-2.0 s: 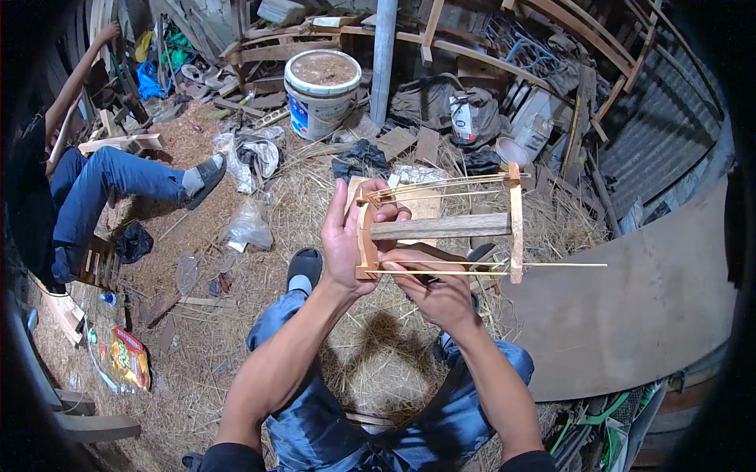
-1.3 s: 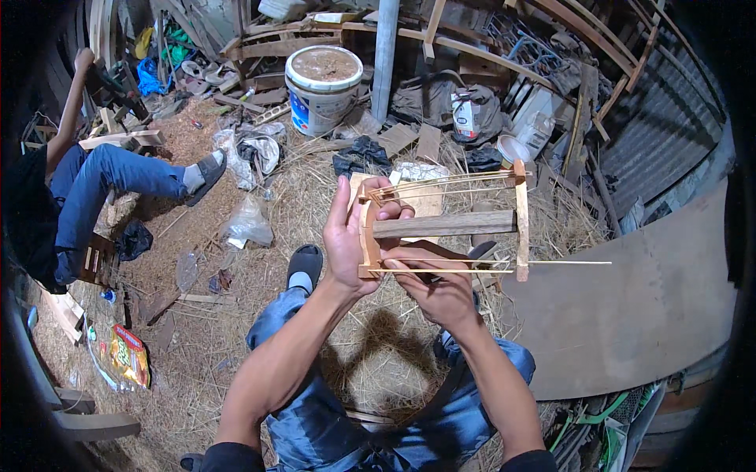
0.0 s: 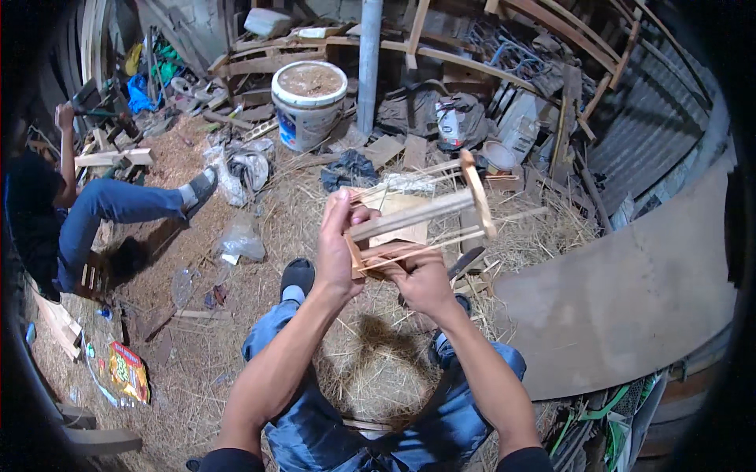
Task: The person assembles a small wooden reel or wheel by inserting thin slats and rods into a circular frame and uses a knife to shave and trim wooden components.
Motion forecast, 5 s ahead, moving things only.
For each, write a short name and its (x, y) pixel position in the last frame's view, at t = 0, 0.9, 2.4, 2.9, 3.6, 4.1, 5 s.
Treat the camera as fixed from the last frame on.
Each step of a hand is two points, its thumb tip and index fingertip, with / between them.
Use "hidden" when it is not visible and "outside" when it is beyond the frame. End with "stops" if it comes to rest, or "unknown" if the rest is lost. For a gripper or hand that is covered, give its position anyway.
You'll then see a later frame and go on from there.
small wooden frame with thin rods: (416, 216) (424, 223) (405, 246) (414, 247) (387, 254) (373, 215) (364, 192)
small knife: hidden hidden hidden hidden hidden (448, 227) (426, 222)
long thin bamboo stick: (458, 236) (450, 198) (421, 228) (415, 203) hidden hidden hidden
left hand: (337, 191)/(354, 200) (403, 229)/(398, 220) (407, 241)/(412, 237) (389, 227)/(404, 228) (385, 228)/(383, 231) (376, 198)/(370, 217) (360, 195)/(355, 188)
right hand: (378, 264)/(370, 254) (432, 222)/(429, 217) (432, 232)/(436, 225) (475, 213)/(465, 209) (447, 233)/(437, 224) (466, 218)/(461, 211) (414, 248)/(414, 229)

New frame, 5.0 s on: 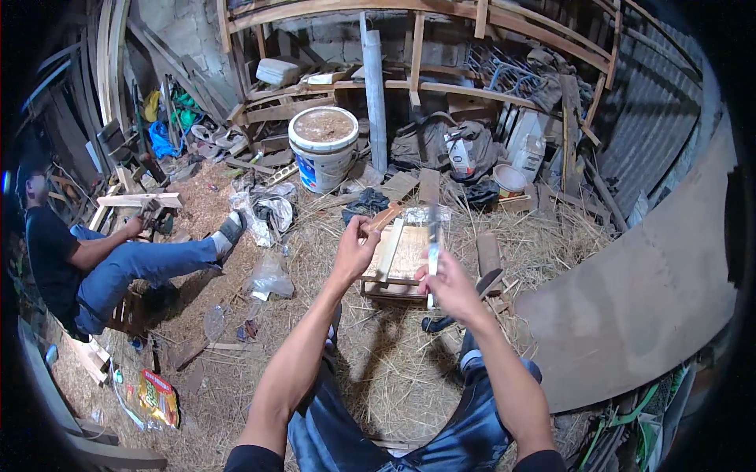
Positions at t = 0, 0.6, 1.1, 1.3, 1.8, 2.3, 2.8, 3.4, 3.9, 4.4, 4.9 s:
small wooden frame with thin rods: (378, 228) (382, 234) (385, 235) (390, 236) (388, 237) (390, 235) (386, 227) (396, 237) (380, 218) (382, 231) (402, 254)
small knife: (433, 250) (423, 234) (409, 228) (423, 233) (416, 228) (415, 220) (441, 225) (443, 222) (445, 219) (451, 215) (436, 229)
long thin bamboo stick: hidden hidden hidden hidden hidden hidden (358, 233) (374, 245) (351, 221) hidden hidden
left hand: (375, 231)/(369, 225) (379, 229)/(378, 228) (386, 236)/(385, 229) (386, 237)/(385, 231) (389, 235)/(388, 230) (386, 230)/(387, 228) (336, 215)/(352, 220) (358, 234)/(378, 236) (351, 214)/(361, 217) (379, 230)/(382, 230) (402, 244)/(404, 245)
right hand: (425, 274)/(424, 257) (439, 251)/(430, 258) (435, 249)/(429, 256) (438, 248)/(431, 253) (435, 247)/(430, 251) (439, 245)/(433, 245) (411, 270)/(437, 255) (400, 266)/(423, 252) (434, 246)/(444, 251) (468, 234)/(463, 225) (448, 241)/(443, 234)

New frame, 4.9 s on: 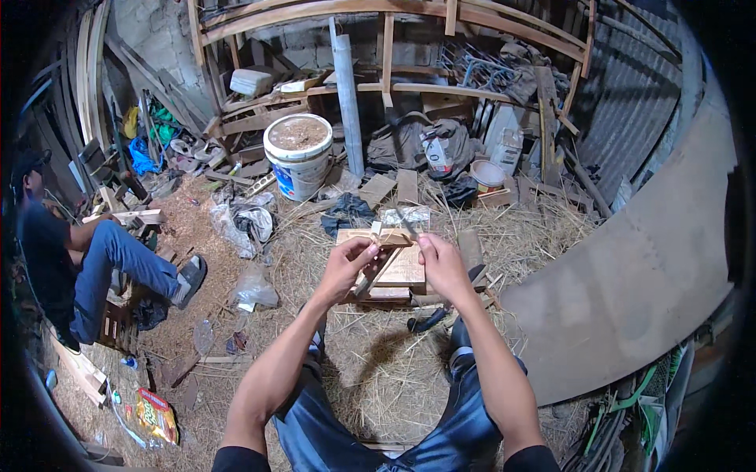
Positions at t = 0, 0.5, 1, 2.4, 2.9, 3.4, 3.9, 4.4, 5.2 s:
small wooden frame with thin rods: (377, 257) (372, 269) (367, 295) (365, 245) (363, 285) (362, 284) (355, 252) (355, 252) (367, 293)
small knife: (410, 230) (384, 245) (384, 254) (394, 244) (382, 254) (374, 250) (387, 244) (397, 241) (380, 249)
long thin bamboo stick: hidden hidden hidden hidden (403, 256) (396, 253) hidden hidden (388, 256)
left hand: (376, 248)/(378, 249) (375, 253)/(379, 256) (384, 269)/(389, 281) (388, 270)/(393, 259) (382, 271)/(388, 276) (378, 266)/(380, 277) (379, 263)/(381, 255) (390, 266)/(393, 255) (368, 278)/(368, 256)
right hand: (422, 242)/(418, 235) (400, 260)/(395, 247) (390, 269)/(394, 260) (393, 262)/(404, 253) (384, 270)/(395, 259) (384, 266)/(385, 257) (392, 259)/(395, 250) (395, 254)/(404, 248) (392, 271)/(399, 252)

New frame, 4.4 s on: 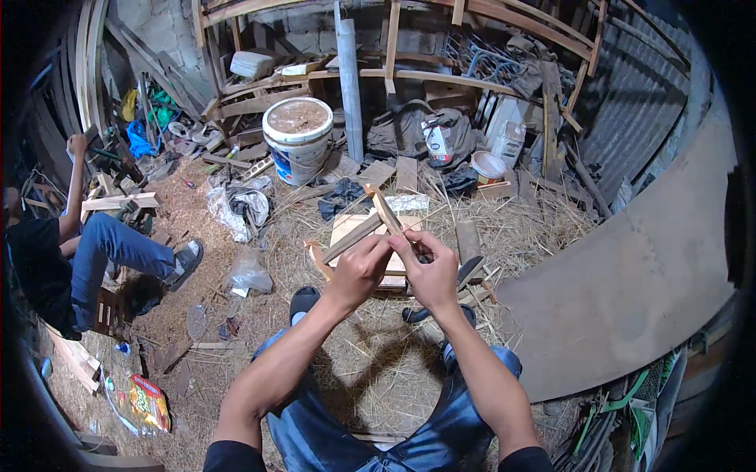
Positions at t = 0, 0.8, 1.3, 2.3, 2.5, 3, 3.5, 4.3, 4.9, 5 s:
small wooden frame with thin rods: (353, 238) (365, 281) (363, 253) (360, 248) (366, 248) (369, 252) (379, 259) (367, 245) stops
small knife: (397, 229) (379, 237) (389, 222) (387, 223) (393, 222) (461, 217) (469, 216) (417, 216) (391, 230) (390, 230)
long thin bamboo stick: hidden (387, 244) hidden hidden hidden (417, 227) (429, 231) hidden hidden hidden
left hand: (388, 254)/(392, 243) (366, 266)/(366, 243) (377, 253)/(372, 235) (378, 250)/(368, 237) (387, 251)/(374, 236) (388, 252)/(384, 235) (397, 263)/(392, 244) (383, 248)/(375, 234) (380, 248)/(371, 229) (380, 249)/(370, 229)
right hand: (394, 242)/(404, 236) (391, 260)/(399, 240) (396, 251)/(406, 227) (397, 247)/(401, 230) (403, 244)/(406, 228) (437, 223)/(440, 222) (447, 217)/(444, 222) (424, 232)/(425, 222) (399, 246)/(401, 231) (398, 245)/(400, 230)

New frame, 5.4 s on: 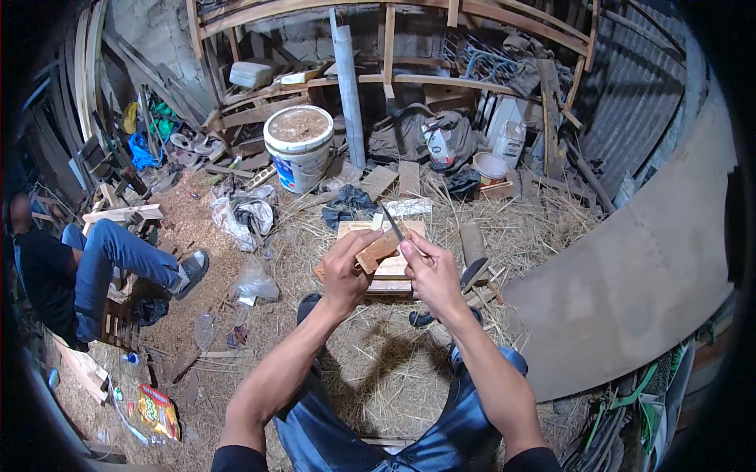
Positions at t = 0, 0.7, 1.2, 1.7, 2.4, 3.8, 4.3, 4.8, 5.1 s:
small wooden frame with thin rods: (363, 258) (365, 261) (392, 243) (373, 260) (379, 262) (407, 263) (396, 261) (402, 263) (403, 265)
small knife: (397, 231) (413, 229) (457, 222) (437, 228) (421, 236) (474, 209) (470, 205) (473, 207) (470, 214)
left hand: (379, 256)/(381, 232) (395, 263)/(402, 240) (393, 247)/(397, 227) (361, 224)/(364, 221) (328, 212)/(356, 208) (345, 219)/(375, 229) (330, 214)/(354, 225) (335, 216)/(372, 218) (340, 216)/(368, 203)
right hand: (403, 245)/(407, 231) (419, 240)/(412, 242) (460, 216)/(440, 221) (433, 240)/(435, 239) (408, 242)/(404, 246) (470, 214)/(457, 233) (470, 216)/(442, 229) stops

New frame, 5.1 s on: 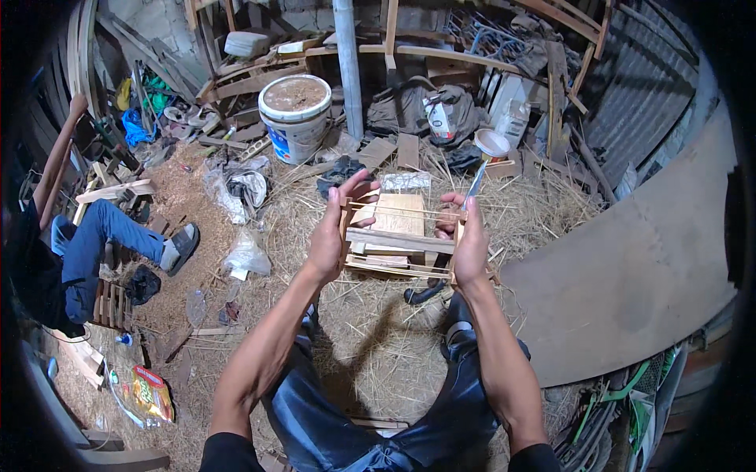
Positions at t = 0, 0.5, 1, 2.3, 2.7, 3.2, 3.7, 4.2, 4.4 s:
small wooden frame with thin rods: (400, 241) (402, 233) (398, 232) (397, 206) (386, 242) (394, 219) stops
small knife: (474, 189) (461, 189) (461, 195) (458, 212) (419, 225) (418, 210) (431, 246) (441, 278) (438, 274)
left hand: (332, 185)/(363, 172) (339, 195)/(373, 210) (345, 193)/(359, 196) (367, 202)/(382, 199) (379, 248)/(384, 255) (380, 227)/(378, 219) (363, 267)/(362, 263) (414, 299)/(415, 292) (412, 298)/(413, 289)
right hand: (473, 197)/(445, 203) (466, 182)/(438, 200) (436, 215)/(438, 202) (432, 207)/(418, 208) (411, 235)/(412, 236) (419, 220)/(416, 218) (440, 231)/(441, 232) (439, 291)/(441, 288) (435, 286)/(440, 282)

